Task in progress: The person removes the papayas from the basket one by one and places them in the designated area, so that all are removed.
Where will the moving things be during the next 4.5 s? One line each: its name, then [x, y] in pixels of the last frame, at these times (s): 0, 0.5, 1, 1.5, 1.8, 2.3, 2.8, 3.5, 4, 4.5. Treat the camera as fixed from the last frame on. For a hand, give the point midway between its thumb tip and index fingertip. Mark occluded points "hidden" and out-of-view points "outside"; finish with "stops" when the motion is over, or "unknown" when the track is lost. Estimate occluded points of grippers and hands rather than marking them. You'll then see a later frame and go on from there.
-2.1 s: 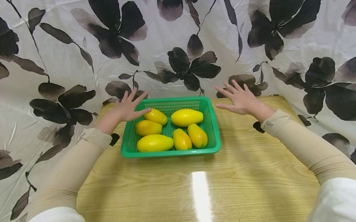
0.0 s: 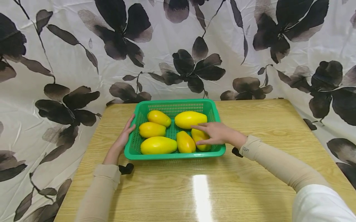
small yellow papaya: [201, 139] [199, 137] [199, 136] [198, 138] [198, 138] [199, 131] [202, 127] [218, 121] [232, 119] [237, 117]
right hand: [188, 134] [189, 140] [187, 140] [189, 142] [188, 141] [188, 135] [190, 129] [206, 121] [220, 118] [225, 117]

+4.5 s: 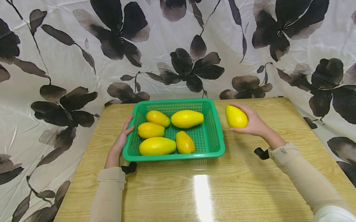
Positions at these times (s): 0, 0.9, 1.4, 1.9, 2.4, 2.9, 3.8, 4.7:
small yellow papaya: [236, 117] [224, 124] [226, 125] [225, 126] [227, 125] [230, 126] stops
right hand: [224, 116] [215, 122] [216, 124] [216, 124] [217, 123] [224, 115] [214, 102] [186, 96]

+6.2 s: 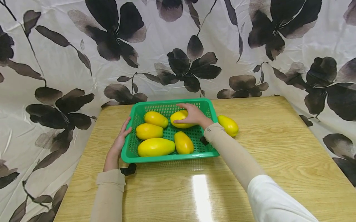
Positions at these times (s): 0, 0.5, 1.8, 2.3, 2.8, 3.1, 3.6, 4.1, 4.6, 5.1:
large yellow papaya: [185, 119] [185, 121] [184, 121] [182, 116] [185, 109] [191, 103] [204, 101] [218, 105] [232, 107] [242, 109]
right hand: [170, 113] [169, 119] [170, 121] [168, 116] [170, 108] [175, 103] [188, 101] [202, 104] [216, 105] [226, 106]

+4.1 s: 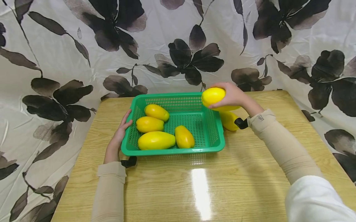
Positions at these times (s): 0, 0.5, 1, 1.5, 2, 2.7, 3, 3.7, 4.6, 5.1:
large yellow papaya: [220, 99] [235, 102] [245, 104] [250, 107] [250, 114] [248, 116] [248, 116] [247, 117] stops
right hand: [204, 98] [218, 100] [228, 101] [234, 103] [236, 107] [234, 110] [234, 110] [232, 108] [214, 99] [195, 95]

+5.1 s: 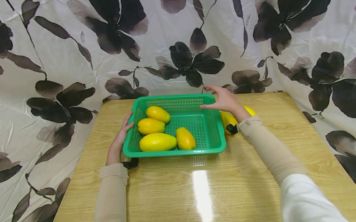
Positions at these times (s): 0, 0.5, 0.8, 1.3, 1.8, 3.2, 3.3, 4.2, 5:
small yellow papaya: [158, 114] [158, 114] [158, 114] [158, 114] [158, 114] [157, 115] [158, 115] [160, 118] [164, 120]
right hand: [196, 97] [172, 98] [165, 100] [156, 106] [155, 109] [147, 114] [148, 116] [152, 121] [155, 122]

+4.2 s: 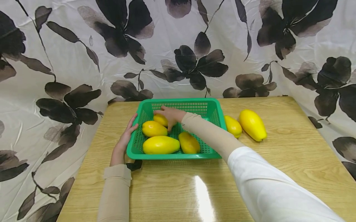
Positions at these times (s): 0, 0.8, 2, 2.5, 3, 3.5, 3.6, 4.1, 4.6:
small yellow papaya: [164, 120] [167, 122] [170, 111] [179, 101] [193, 98] [216, 94] [220, 95] [235, 102] [253, 108]
right hand: [156, 122] [158, 124] [161, 113] [170, 103] [184, 99] [204, 94] [208, 95] [223, 101] [240, 106]

